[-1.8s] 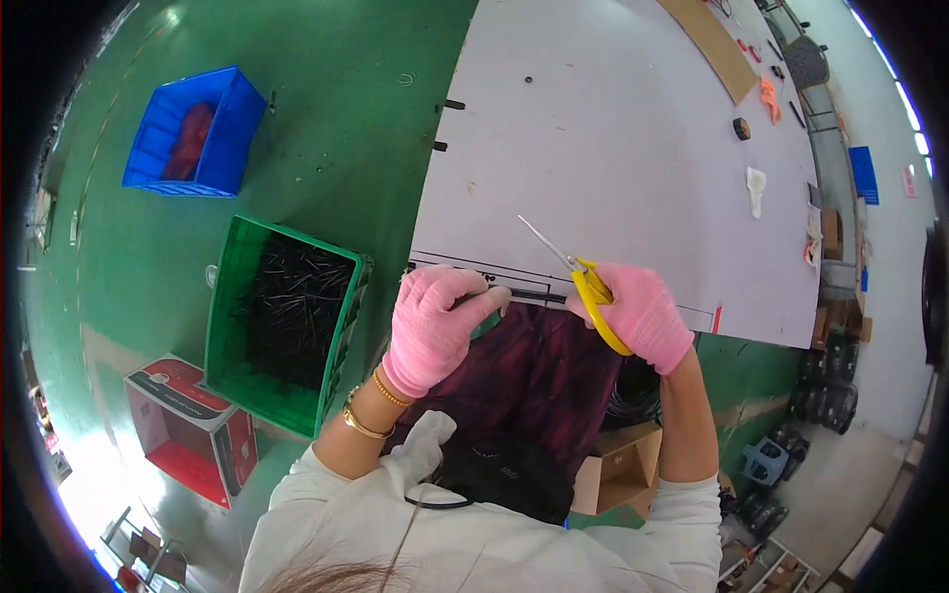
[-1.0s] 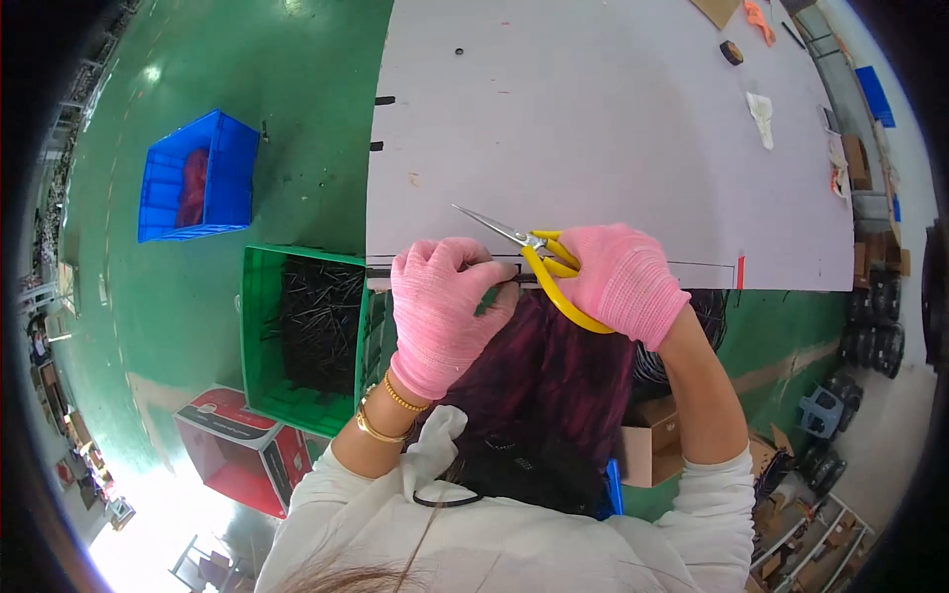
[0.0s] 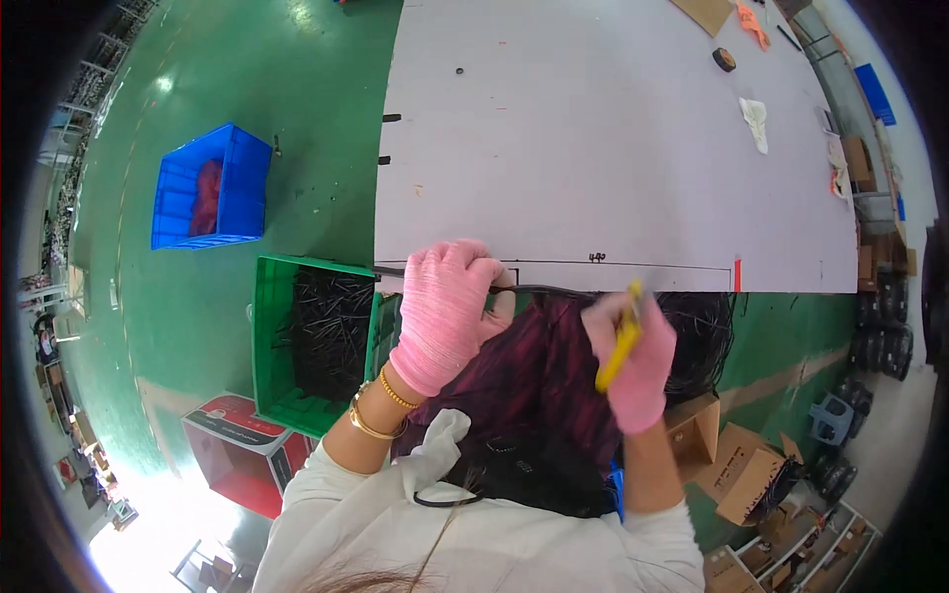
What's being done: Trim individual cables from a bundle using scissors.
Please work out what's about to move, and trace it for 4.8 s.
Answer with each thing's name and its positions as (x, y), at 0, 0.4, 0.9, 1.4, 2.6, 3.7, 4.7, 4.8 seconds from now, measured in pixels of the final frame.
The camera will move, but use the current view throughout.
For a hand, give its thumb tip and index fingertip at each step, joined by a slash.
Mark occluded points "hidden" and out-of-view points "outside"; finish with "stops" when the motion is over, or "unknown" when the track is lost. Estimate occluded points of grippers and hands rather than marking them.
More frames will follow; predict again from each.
yellow-handled scissors: (627, 329) (540, 387) (531, 387) (530, 388) (537, 396) (536, 397) (682, 376) (680, 384)
long black cable: (541, 289) (553, 304) (552, 310) (551, 311) (592, 322) (592, 320) hidden hidden
left hand: (498, 293)/(499, 277) (501, 311)/(507, 299) (509, 316)/(508, 309) (505, 320)/(510, 307) (538, 354)/(566, 336) (534, 354)/(562, 335) (431, 358)/(426, 375) (344, 339)/(337, 357)
right hand: (591, 318)/(596, 317) (508, 397)/(520, 396) (507, 393)/(506, 402) (510, 394)/(503, 398) (516, 413)/(510, 423) (516, 417)/(513, 438) (663, 359)/(656, 367) (667, 367)/(659, 376)

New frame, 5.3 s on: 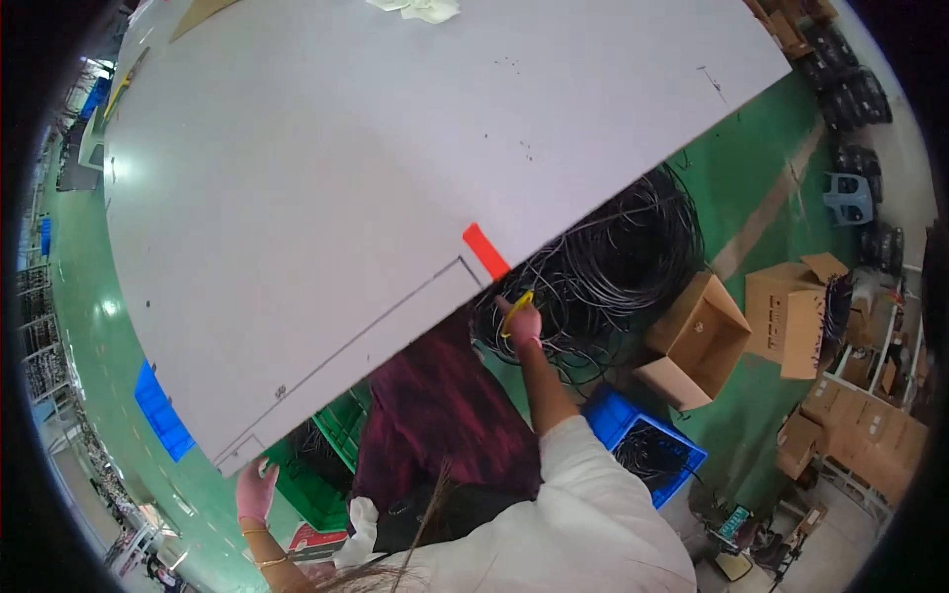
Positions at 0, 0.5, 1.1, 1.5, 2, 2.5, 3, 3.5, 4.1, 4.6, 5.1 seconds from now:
yellow-handled scissors: (516, 308) (536, 334) (613, 434) (457, 510) (361, 491) (371, 471) (322, 529) (326, 527) (341, 510) (312, 424) (301, 412)
long black cable: hidden hidden (533, 430) (300, 464) (280, 507) (292, 481) (284, 515) (284, 512) (278, 504) (255, 422) (295, 425)
left hand: (272, 465)/(266, 459) (304, 468)/(295, 460) (464, 507)/(504, 492) (343, 520)/(338, 521) (237, 555)/(244, 541) (267, 529)/(278, 535) (281, 526)/(268, 522) (281, 523)/(268, 520) (255, 534)/(256, 527) (285, 465)/(260, 462) (295, 435)/(279, 426)
right hand: (493, 305)/(508, 309) (513, 302)/(518, 289) (544, 446)/(549, 441) (416, 503)/(420, 496) (363, 500)/(356, 488) (362, 480)/(362, 470) (340, 531)/(324, 546) (350, 525)/(324, 553) (336, 504)/(312, 494) (314, 432)/(305, 420) (308, 422)/(298, 408)

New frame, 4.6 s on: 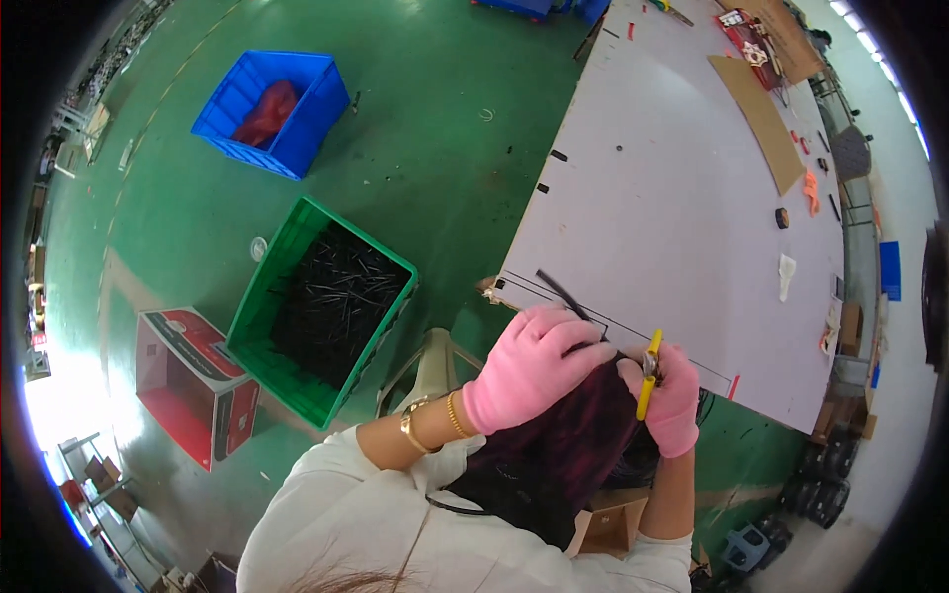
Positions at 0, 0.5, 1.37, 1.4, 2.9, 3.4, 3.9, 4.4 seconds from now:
yellow-handled scissors: (651, 371) (620, 349) (634, 355) (634, 355) (613, 334) (609, 330) (605, 328) (584, 437)
long black cable: (575, 307) (592, 345) (610, 350) (610, 350) (590, 338) (593, 339) (589, 339) (608, 354)
left hand: (584, 363)/(606, 349) (573, 346)/(592, 334) (576, 349)/(600, 338) (576, 348)/(599, 337) (565, 334)/(576, 324) (577, 344)/(587, 328) (574, 341)/(584, 327) (571, 348)/(580, 339)
right hand: (623, 370)/(634, 360) (603, 355)/(620, 344) (611, 362)/(620, 345) (609, 362)/(619, 346) (609, 344)/(625, 333) (608, 339)/(618, 323) (607, 344)/(617, 326) (556, 439)/(567, 438)

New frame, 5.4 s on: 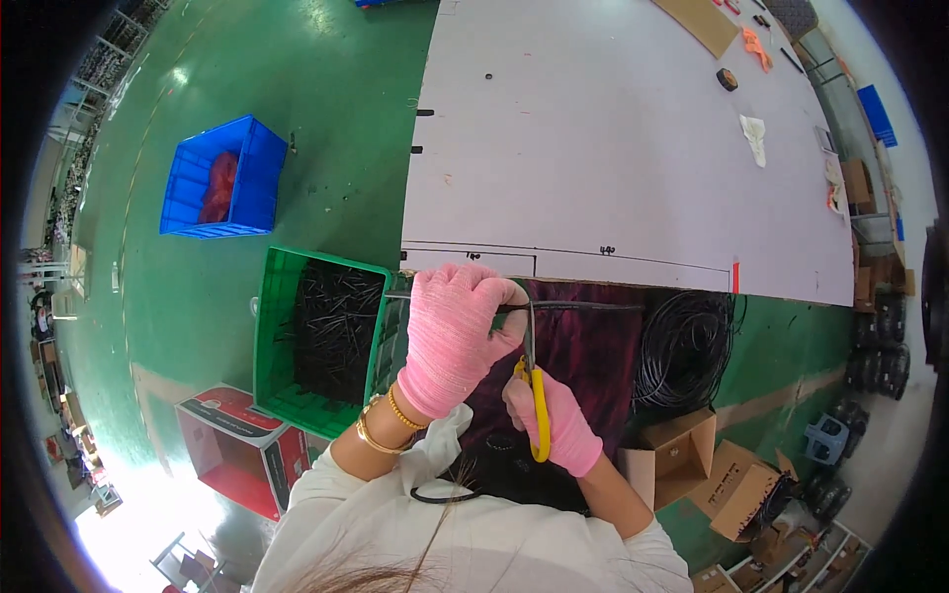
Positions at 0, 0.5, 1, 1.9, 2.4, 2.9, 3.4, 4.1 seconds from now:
yellow-handled scissors: (534, 382) (537, 384) (534, 392) (603, 329) (525, 262) stops
long black cable: (552, 304) (557, 305) (588, 313) (533, 313) (507, 276) stops
left hand: (511, 310)/(512, 303) (517, 319)/(531, 276) (542, 347)/(563, 337) (366, 331)/(363, 292) (495, 310)/(495, 297) (507, 297)/(504, 283) (508, 299)/(506, 283) (500, 294)/(501, 281)
right hand: (518, 373)/(509, 391) (516, 387)/(511, 398) (512, 404)/(514, 412) (569, 336)/(589, 320) (517, 281)/(539, 265) (518, 282)/(528, 258) (516, 280)/(524, 259) (517, 280)/(541, 261)

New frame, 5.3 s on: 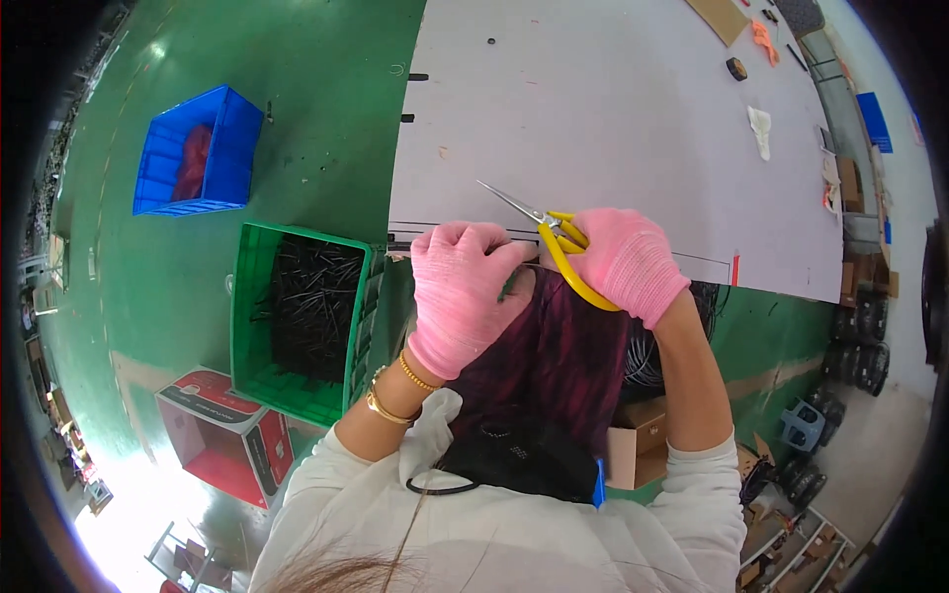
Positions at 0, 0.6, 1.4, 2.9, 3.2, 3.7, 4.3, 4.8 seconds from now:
yellow-handled scissors: (552, 228) (542, 227) (535, 365) (535, 383) (534, 384) (612, 332) (552, 270) (537, 256)
long black cable: (534, 261) (527, 259) (561, 287) (599, 297) (598, 303) (569, 315) (473, 254) (515, 258)
left hand: (514, 269)/(525, 251) (514, 266)/(525, 247) (513, 297)/(512, 288) (546, 335)/(570, 314) (545, 337)/(569, 313) (506, 354)/(535, 323) (464, 309)/(468, 294) (499, 274)/(507, 253)
right hand: (547, 248)/(585, 242) (543, 250)/(579, 242) (505, 381)/(515, 379) (508, 391)/(515, 397) (513, 391)/(514, 397) (585, 331)/(599, 311) (530, 283)/(543, 260) (523, 269)/(535, 254)

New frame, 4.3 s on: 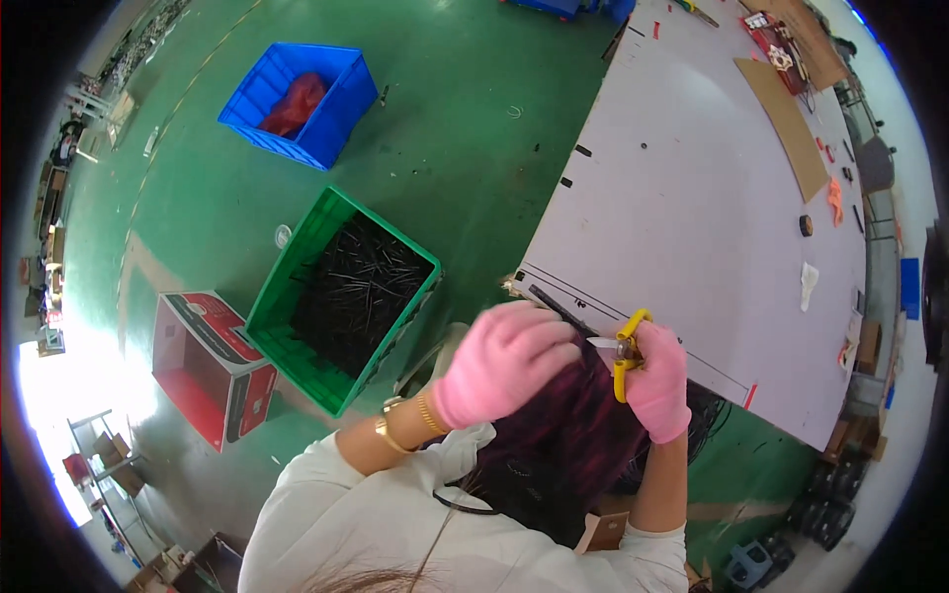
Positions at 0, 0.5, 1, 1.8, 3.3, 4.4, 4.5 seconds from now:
yellow-handled scissors: (624, 350) (617, 335) (620, 335) (623, 356) (617, 312) (671, 354) (678, 357)
long black cable: (566, 314) (600, 331) (602, 326) (595, 332) (605, 333) (635, 344) (638, 345)
left hand: (549, 356)/(562, 346) (581, 338)/(598, 324) (582, 337)/(600, 326) (569, 327)/(579, 324) (598, 338)/(609, 324) (620, 352)/(610, 337) (618, 354)/(608, 338)
right hand: (602, 354)/(621, 340) (601, 341)/(616, 333) (601, 341)/(614, 326) (623, 356)/(644, 355) (628, 330)/(640, 331) (646, 352)/(662, 339) (653, 354)/(669, 345)

